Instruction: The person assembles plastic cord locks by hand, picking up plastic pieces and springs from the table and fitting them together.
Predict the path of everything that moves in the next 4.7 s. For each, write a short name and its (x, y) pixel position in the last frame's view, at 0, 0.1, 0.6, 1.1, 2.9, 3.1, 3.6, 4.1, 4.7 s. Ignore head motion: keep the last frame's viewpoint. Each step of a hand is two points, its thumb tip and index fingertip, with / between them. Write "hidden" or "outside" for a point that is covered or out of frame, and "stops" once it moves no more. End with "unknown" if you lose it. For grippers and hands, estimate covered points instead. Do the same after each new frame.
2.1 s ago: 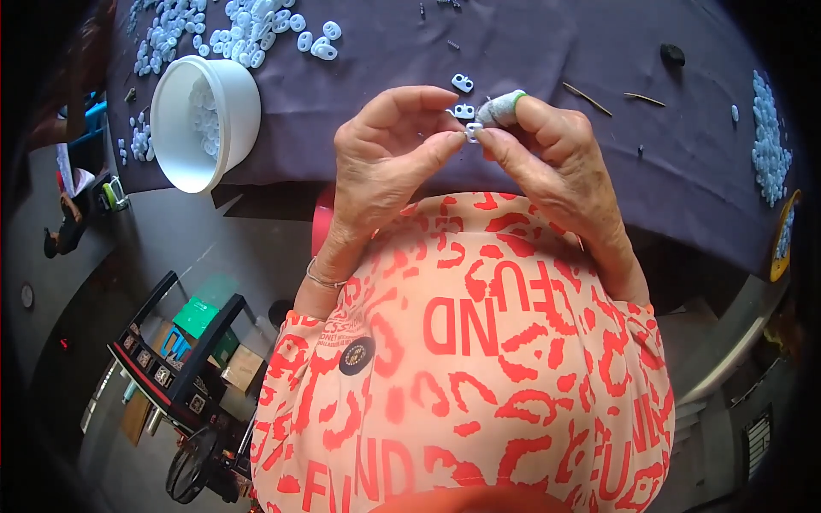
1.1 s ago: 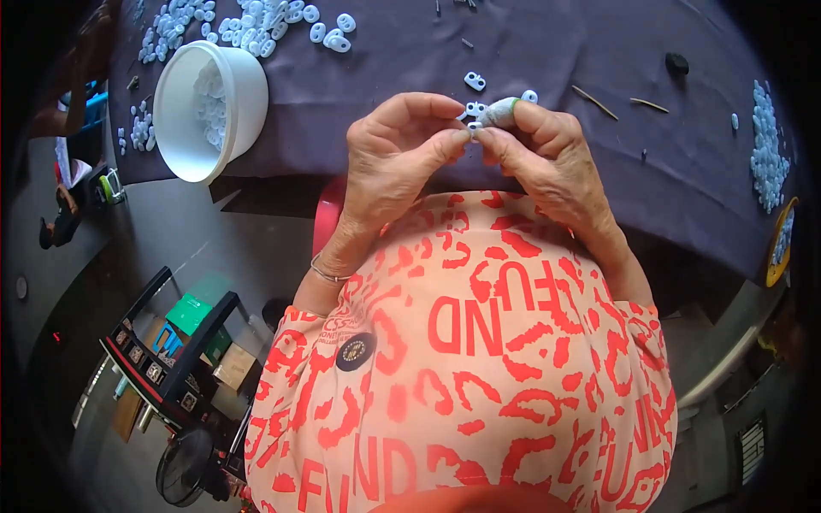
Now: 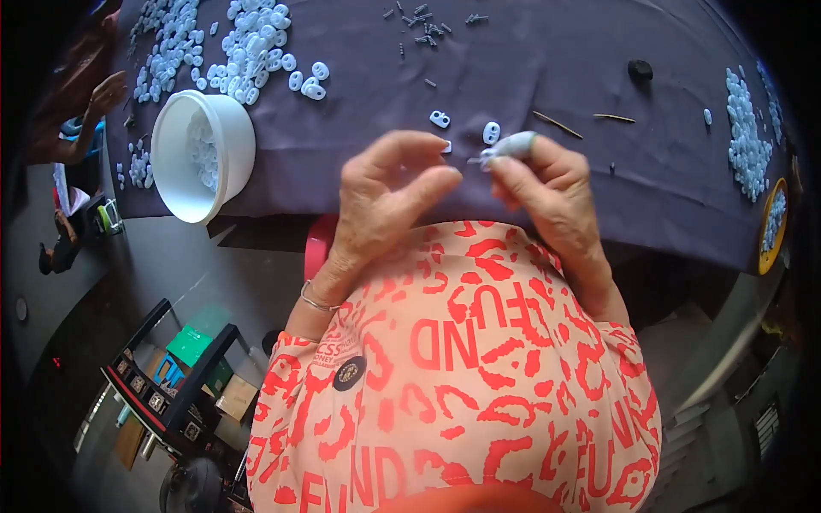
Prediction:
white plastic cord lock plunger: (488, 159) (537, 138) (542, 136) (477, 147) (471, 156) (468, 154) (446, 150) (425, 158) (426, 163)
small metal spring: (473, 160) (525, 136) (529, 133) (463, 149) (458, 156) (454, 156) (434, 151) (414, 159) (418, 166)
white oval cord lock housing: (491, 132) (491, 132) (484, 136) (406, 139) (357, 119) (364, 113) (380, 142) (395, 166) (403, 172)
left hand: (450, 174)/(439, 154) (440, 152)/(428, 136) (481, 140)/(477, 129) (406, 145)/(406, 122) (361, 124)/(357, 112) (367, 116)/(363, 100) (370, 136)/(383, 119) (385, 161)/(395, 144) (391, 166)/(400, 155)
right hand: (492, 164)/(485, 168) (542, 141)/(532, 142) (550, 139)/(541, 138) (485, 151)/(480, 153) (478, 155)/(473, 161) (473, 154)/(470, 159) (453, 148)/(450, 154) (434, 155)/(432, 160) (436, 165)/(436, 171)

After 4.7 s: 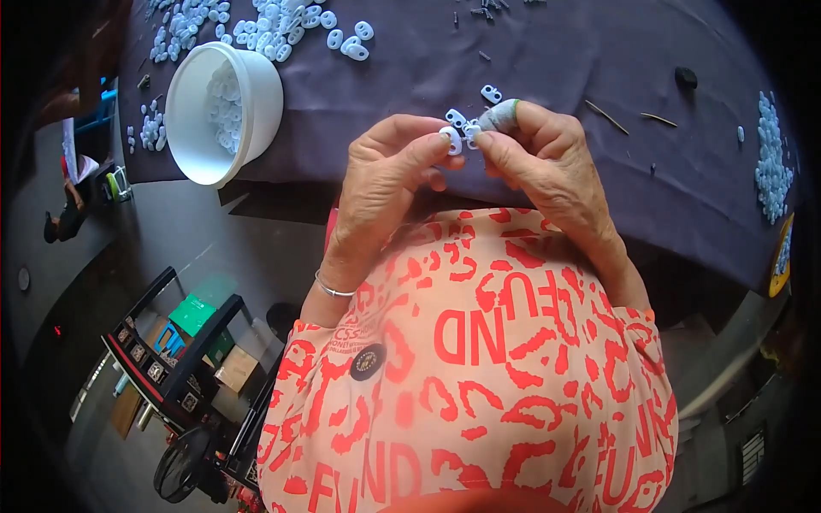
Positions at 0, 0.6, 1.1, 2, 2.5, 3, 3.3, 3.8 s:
white plastic cord lock plunger: (472, 136) (469, 142) (469, 151) (470, 154) (466, 140) (467, 126) (470, 138) (469, 142)
white oval cord lock housing: (452, 141) (454, 146) (457, 152) (460, 156) (457, 141) (461, 131) (464, 142) (462, 144)
left hand: (434, 135)/(443, 125) (442, 142)/(446, 133) (449, 150)/(451, 139) (454, 152)/(456, 146) (451, 138)/(454, 132) (445, 124)/(450, 119) (455, 139)/(456, 129) (452, 143)/(455, 136)
right hand: (484, 139)/(481, 146) (475, 144)/(478, 148) (479, 151)/(479, 154) (479, 155)/(481, 159) (474, 143)/(477, 146) (480, 132)/(478, 127) (485, 140)/(483, 138) (477, 144)/(480, 147)

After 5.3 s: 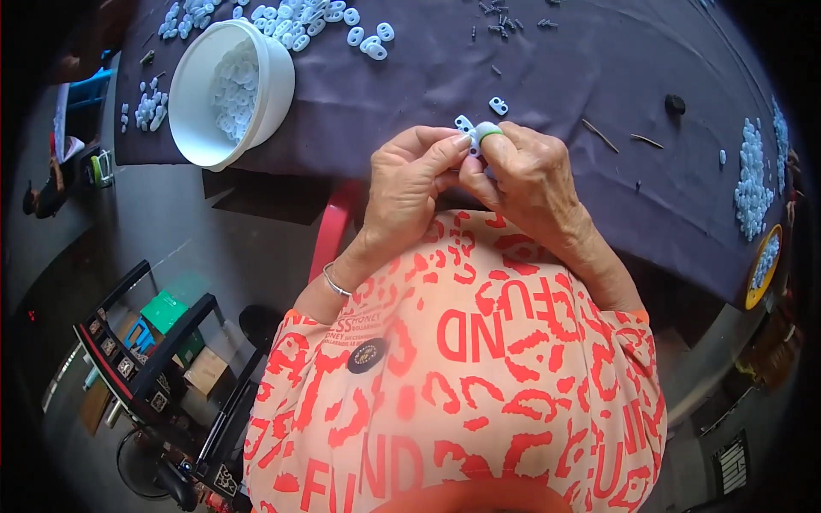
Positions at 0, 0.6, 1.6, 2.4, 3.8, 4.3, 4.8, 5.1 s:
white plastic cord lock plunger: (473, 145) (466, 143) (269, 104) hidden hidden hidden hidden hidden
white oval cord lock housing: (472, 147) (465, 146) (267, 104) hidden hidden hidden hidden hidden
white oval cord lock housing: (376, 51) (376, 51) (376, 51) (376, 51) (371, 47) (373, 71) stops
left hand: (452, 137)/(461, 136) (449, 138)/(456, 138) (265, 104)/(258, 98) (388, 131)/(381, 122) (404, 115)/(398, 104) (403, 120)/(397, 107) (420, 126)/(413, 112) (406, 127)/(399, 111)
right hand: (473, 153)/(495, 156) (466, 157)/(484, 160) (520, 101)/(522, 87) (476, 114)/(483, 102) (383, 60)/(385, 46) (516, 106)/(514, 90) (520, 121)/(517, 104) (504, 122)/(503, 104)

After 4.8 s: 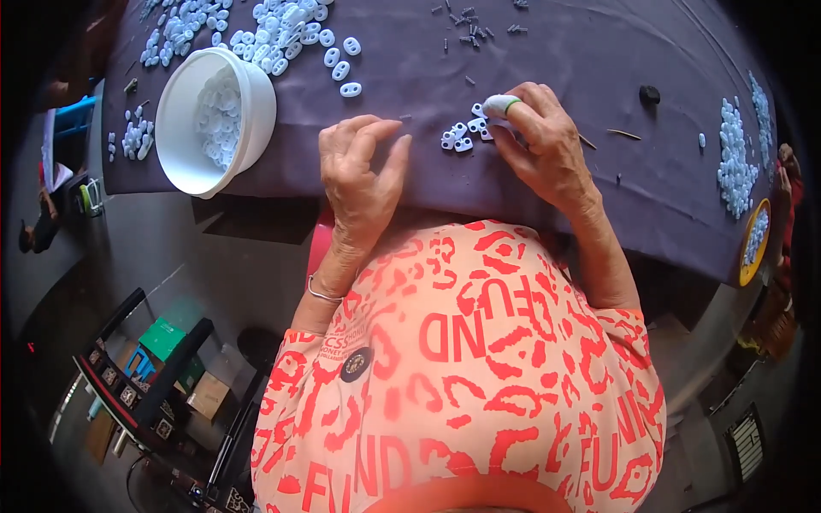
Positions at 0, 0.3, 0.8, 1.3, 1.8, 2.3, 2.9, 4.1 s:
white plastic cord lock plunger: (480, 110) (473, 114) (504, 112) (502, 116) (494, 126) (473, 150) (467, 156) (465, 149)
small metal spring: (405, 117) (405, 117) (406, 114) (436, 130) (447, 139) (455, 153) (459, 158) (458, 150)
left hand: (401, 141)/(393, 128) (388, 143)/(379, 128) (399, 123)/(394, 116) (425, 134)/(421, 131) (435, 148)/(433, 139) (443, 160)/(446, 152) (446, 168)/(444, 158) (443, 144)/(448, 143)
right hand: (498, 128)/(495, 112) (483, 130)/(480, 113) (507, 115)/(502, 107) (513, 116)/(502, 114) (502, 130)/(493, 114) (480, 154)/(471, 144) (479, 159)/(469, 155) (473, 147)/(465, 153)

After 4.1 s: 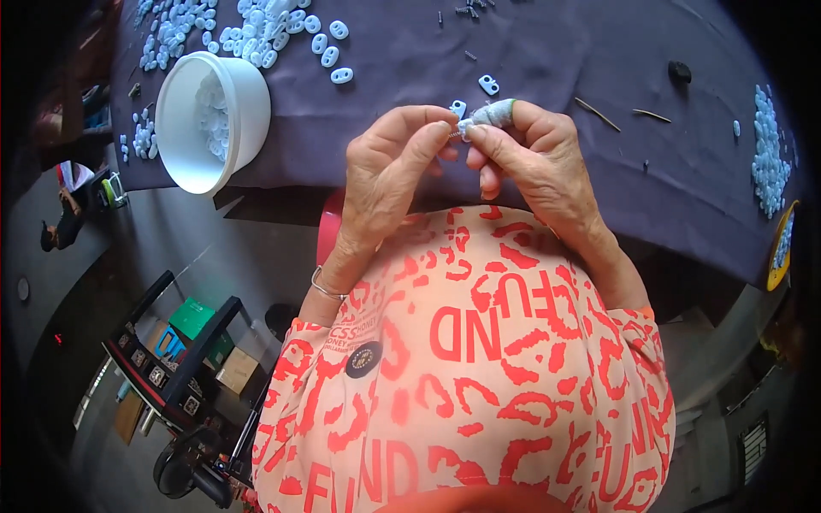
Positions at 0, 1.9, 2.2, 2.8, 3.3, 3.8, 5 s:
white plastic cord lock plunger: (466, 130) (519, 93) (515, 105) (493, 118) (473, 123) (469, 129) (467, 137)
small metal spring: (455, 132) (505, 98) (501, 105) (479, 126) (461, 129) (459, 134) (458, 140)
white oval cord lock housing: (341, 76) (345, 77) (385, 92) (425, 123) (444, 138) (444, 140) (448, 147)
left hand: (440, 126)/(449, 123) (354, 84)/(337, 75) (387, 91)/(376, 88) (413, 116)/(421, 100) (427, 130)/(434, 117) (429, 134)/(436, 126) (436, 142)/(440, 133)
right hand: (474, 127)/(467, 134) (526, 95)/(518, 93) (523, 106)/(514, 103) (504, 123)/(493, 125) (482, 124)/(478, 130) (478, 130)/(474, 135) (475, 136)/(474, 142)

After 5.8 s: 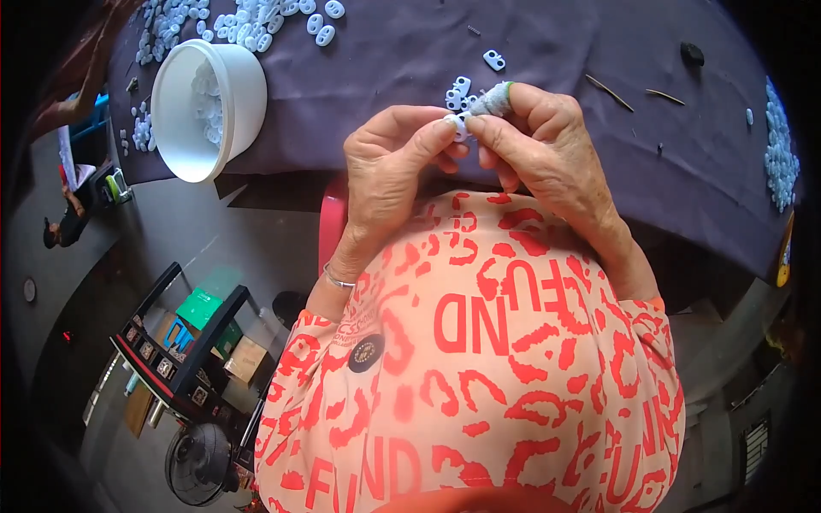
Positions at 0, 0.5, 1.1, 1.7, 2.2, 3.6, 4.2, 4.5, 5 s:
white plastic cord lock plunger: (464, 122) (466, 123) (456, 101) (471, 132) (468, 135) (467, 124) (462, 118) (462, 123) (465, 137)
white oval cord lock housing: (455, 127) (458, 127) (451, 107) (468, 135) (466, 138) (465, 127) (460, 121) (459, 128) (464, 140)
left hand: (444, 125)/(448, 116) (447, 123)/(449, 114) (429, 105)/(439, 101) (446, 120)/(456, 118) (454, 133)/(464, 136) (452, 119)/(462, 121) (449, 116)/(460, 121) (437, 119)/(454, 127) (446, 131)/(457, 138)
right hand: (474, 119)/(475, 129) (476, 117)/(473, 129) (468, 122)/(478, 86) (468, 143)/(492, 135) (468, 147)/(491, 139) (468, 135)/(482, 130) (467, 136)/(478, 130) (469, 142)/(472, 105) (468, 147)/(468, 124)

